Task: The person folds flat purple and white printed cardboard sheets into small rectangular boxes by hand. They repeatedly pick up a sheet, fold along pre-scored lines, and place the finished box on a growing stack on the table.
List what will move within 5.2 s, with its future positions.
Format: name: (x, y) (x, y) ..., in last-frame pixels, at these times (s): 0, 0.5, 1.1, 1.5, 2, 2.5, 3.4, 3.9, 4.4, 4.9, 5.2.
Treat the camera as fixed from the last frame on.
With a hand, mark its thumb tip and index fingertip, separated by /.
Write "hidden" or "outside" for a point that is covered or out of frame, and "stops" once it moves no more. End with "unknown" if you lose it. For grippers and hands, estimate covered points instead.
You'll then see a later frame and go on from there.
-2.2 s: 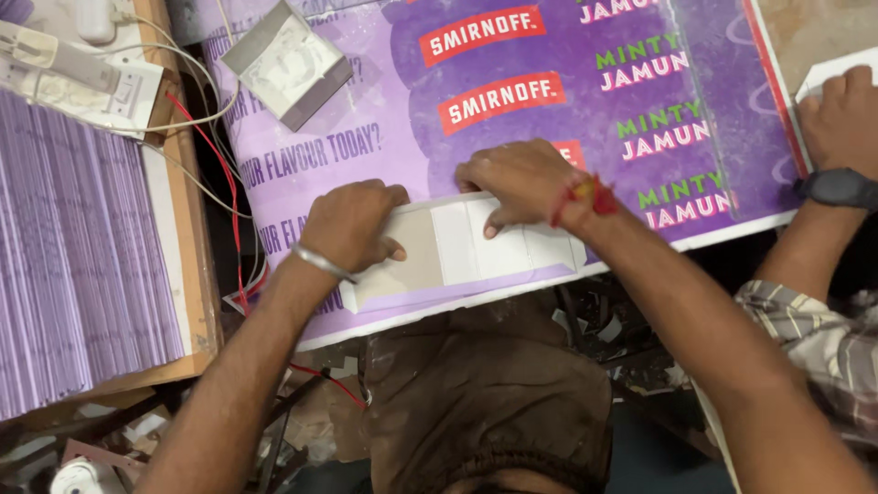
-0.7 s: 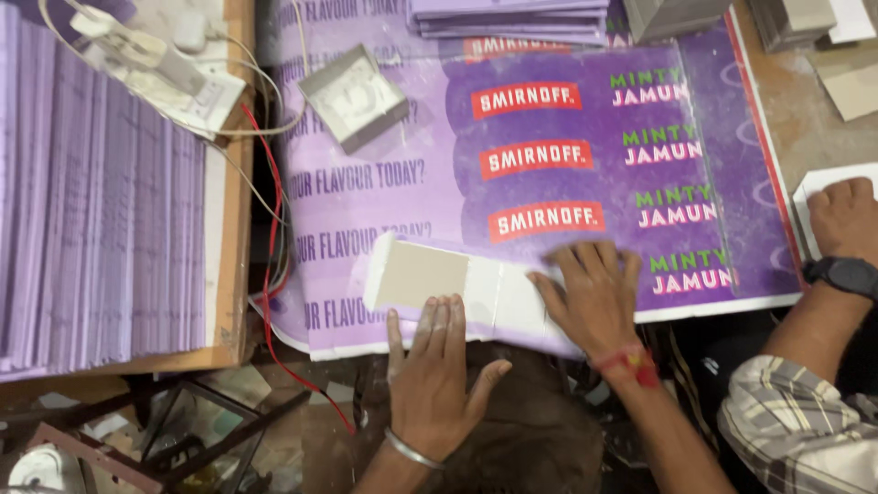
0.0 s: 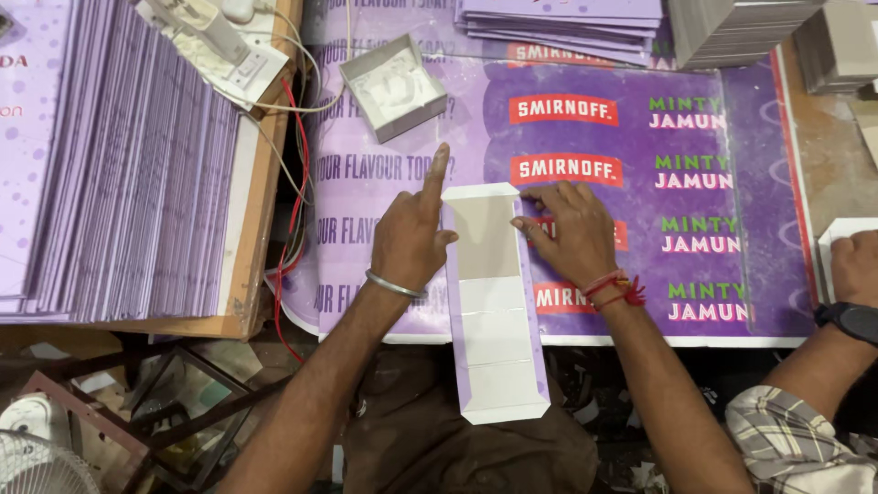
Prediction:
purple-edged cardboard box cover: (494, 302) (493, 302) (503, 300) (495, 311) (509, 314) (503, 338) (504, 338) (510, 272) (505, 279) (496, 286) (492, 287)
left hand: (453, 240)/(441, 148) (454, 241)/(436, 143) (449, 218)/(470, 130) (470, 239)/(408, 188) (466, 246)/(457, 216) (462, 260)/(447, 252) (488, 373)/(457, 319) (502, 295)/(512, 245) (509, 327)/(519, 266) (469, 237)/(480, 147) (469, 242)/(479, 137)
right hand: (514, 223)/(529, 197) (515, 222)/(529, 195) (521, 214)/(532, 191) (522, 228)/(536, 232) (510, 241)/(514, 199) (507, 256)/(509, 245) (509, 262)/(521, 232) (611, 288)/(619, 280) (539, 373)/(547, 380) (534, 241)/(558, 202) (532, 242)/(556, 198)

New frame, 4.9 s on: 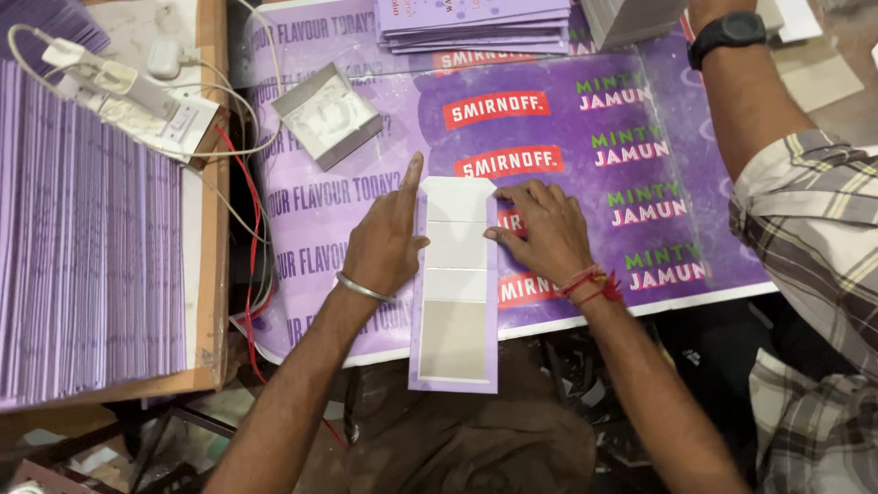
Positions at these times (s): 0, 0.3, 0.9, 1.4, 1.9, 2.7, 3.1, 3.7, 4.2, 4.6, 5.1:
purple-edged cardboard box cover: (456, 284) (452, 285) (458, 289) (457, 287) (458, 294) (463, 304) (471, 322) (576, 95) outside stops
purple-edged cardboard box cover: (792, 190) (792, 190) (792, 190) (792, 190) (792, 190) (792, 190) (792, 190) (792, 190) (792, 190) (792, 190) (563, 76)
left hand: (423, 242)/(413, 154) (423, 246)/(411, 145) (424, 236)/(438, 153) (434, 219)/(381, 182) (421, 232)/(419, 197) (430, 259)/(398, 219) (468, 361)/(426, 310) (452, 227)/(444, 210) (468, 234)/(447, 225) (468, 239)/(448, 229) (463, 240)/(444, 231)
right hand: (485, 236)/(500, 196) (484, 238)/(498, 193) (487, 236)/(500, 196) (489, 234)/(506, 173) (473, 229)/(468, 195) (477, 235)/(472, 223) (473, 278)/(483, 228) (619, 95)/(602, 82) (483, 13)/(477, 30) (487, 11)/(503, 32) (498, 111)/(516, 93)

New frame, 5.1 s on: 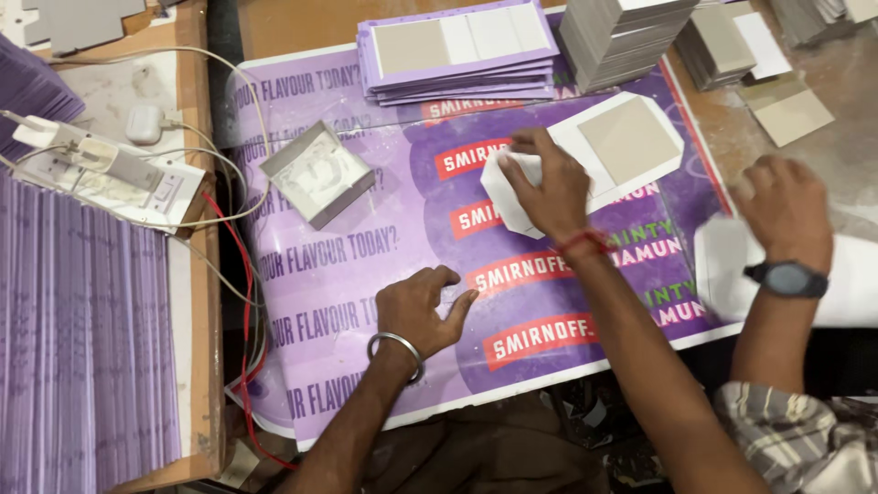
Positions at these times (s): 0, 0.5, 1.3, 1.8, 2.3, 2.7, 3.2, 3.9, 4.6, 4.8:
purple-edged cardboard box cover: (587, 161) (534, 331) (500, 394) (485, 355) (482, 341) (486, 343) (479, 362) (525, 351) (482, 336) (478, 335)
left hand: (474, 294)/(453, 284) (462, 298)/(442, 281) (420, 343)/(421, 315) (413, 325)/(415, 305) (459, 362)/(423, 331) (499, 370)/(425, 319) (501, 380)/(428, 335) (490, 416)/(463, 365) (421, 316)/(418, 296) (443, 349)/(425, 308)
right hand: (501, 159)/(518, 138) (547, 435)/(502, 391) (506, 349)/(478, 292) (514, 327)/(498, 280) (511, 320)/(500, 296) (519, 318)/(501, 297) (508, 343)/(491, 284) (535, 383)/(527, 336) (518, 299)/(505, 266) (518, 303)/(504, 284)

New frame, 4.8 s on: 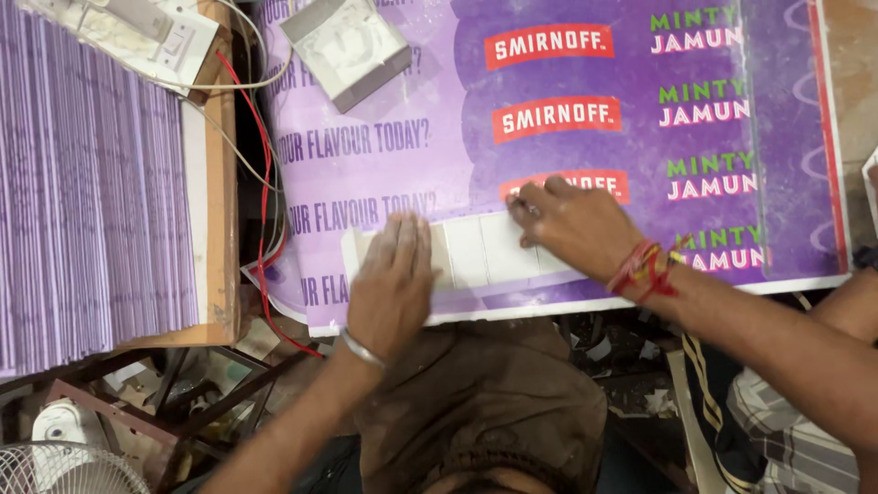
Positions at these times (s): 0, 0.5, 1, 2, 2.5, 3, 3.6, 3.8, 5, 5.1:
purple-edged cardboard box cover: (473, 257) (465, 259) (465, 267) (467, 278) (466, 268) (465, 266) (469, 273) (471, 266) (469, 303) (466, 302)
left hand: (435, 266)/(419, 220) (456, 270)/(387, 218) (449, 286)/(383, 236) (435, 223)/(440, 198) (431, 205)/(436, 104) (432, 200)/(438, 98) (450, 210)/(434, 124) (465, 205)/(415, 146) (476, 249)/(422, 176) (470, 294)/(428, 215)
right hand: (529, 228)/(516, 205) (520, 245)/(516, 210) (524, 253)/(552, 212) (499, 308)/(506, 297) (506, 211)/(527, 164) (506, 212)/(529, 161) (510, 214)/(529, 153) (511, 210)/(535, 142) (495, 235)/(490, 195) (493, 234)/(493, 194)

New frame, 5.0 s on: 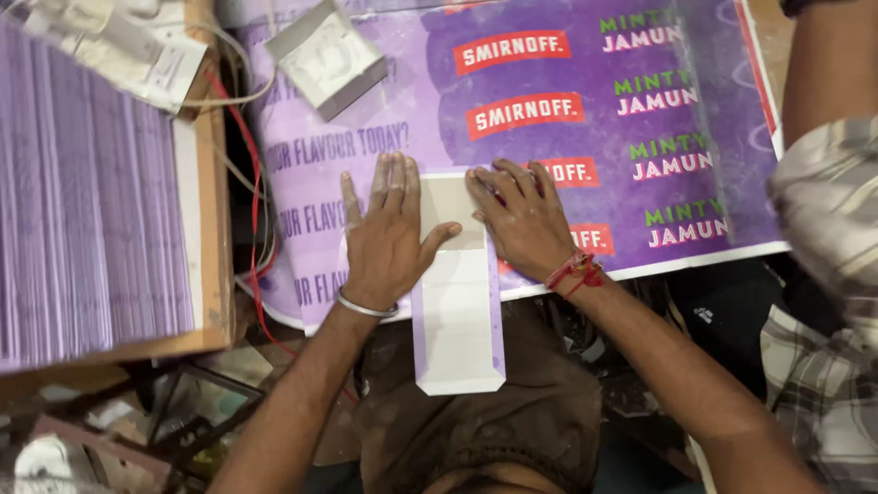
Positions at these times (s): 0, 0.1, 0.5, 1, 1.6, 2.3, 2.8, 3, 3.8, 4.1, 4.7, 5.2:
purple-edged cardboard box cover: (457, 279) (454, 280) (460, 305) (491, 260) (439, 251) (423, 240) (430, 270) (438, 272) (446, 292) (436, 286) (476, 312) (613, 43)
left hand: (460, 225)/(407, 160) (457, 268)/(414, 194) (443, 368)/(409, 328) (523, 276)/(509, 191) (388, 199)/(340, 116) (391, 195)/(361, 105) (400, 198)/(353, 145) (411, 213)/(362, 169) (420, 232)/(415, 217) (478, 261)/(439, 185) (454, 327)/(419, 280) (461, 226)/(451, 184)
right hand: (478, 214)/(470, 175) (476, 213)/(474, 175) (444, 211)/(465, 139) (542, 328)/(554, 292) (449, 185)/(456, 156) (450, 190)/(461, 147) (457, 195)/(470, 160) (469, 201)/(484, 149) (472, 230)/(469, 208) (465, 253)/(464, 207) (478, 261)/(496, 205) (650, 50)/(644, 98)

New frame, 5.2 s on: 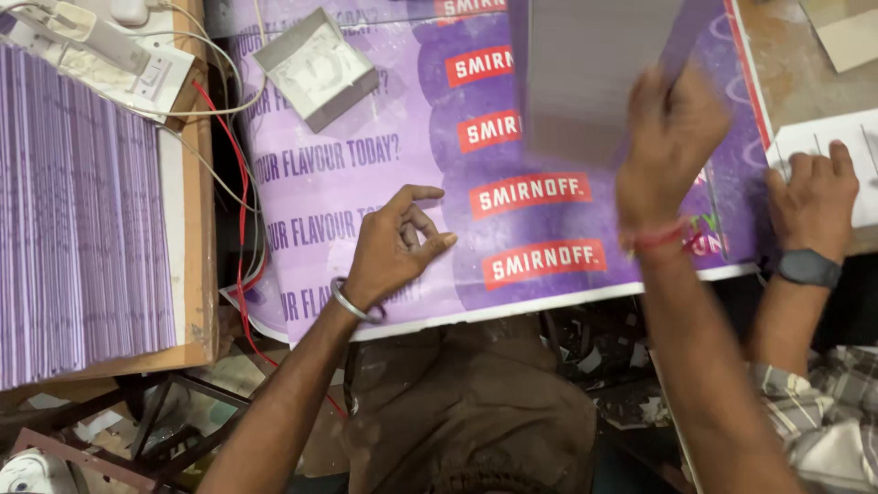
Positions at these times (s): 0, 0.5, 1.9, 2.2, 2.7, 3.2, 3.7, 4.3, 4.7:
purple-edged cardboard box cover: (604, 62) outside outside outside outside outside outside outside hidden
white scored cardboard sheet: (830, 165) (830, 165) (830, 165) (830, 165) (830, 165) (830, 165) (830, 165) (472, 134) (496, 203)
left hand: (453, 241)/(442, 198) (452, 247)/(440, 209) (449, 233)/(439, 217) (447, 232)/(436, 216) (449, 233)/(437, 216) (448, 231)/(437, 215) (446, 226)/(435, 203) (385, 183)/(352, 154) (415, 190)/(389, 163)
right hand: (641, 67)/(635, 113) outside (499, 208)/(494, 198) (499, 207)/(496, 198) (500, 206)/(497, 196) (499, 205)/(494, 194) (499, 210)/(493, 201) (474, 243)/(503, 163) (483, 321)/(519, 240)

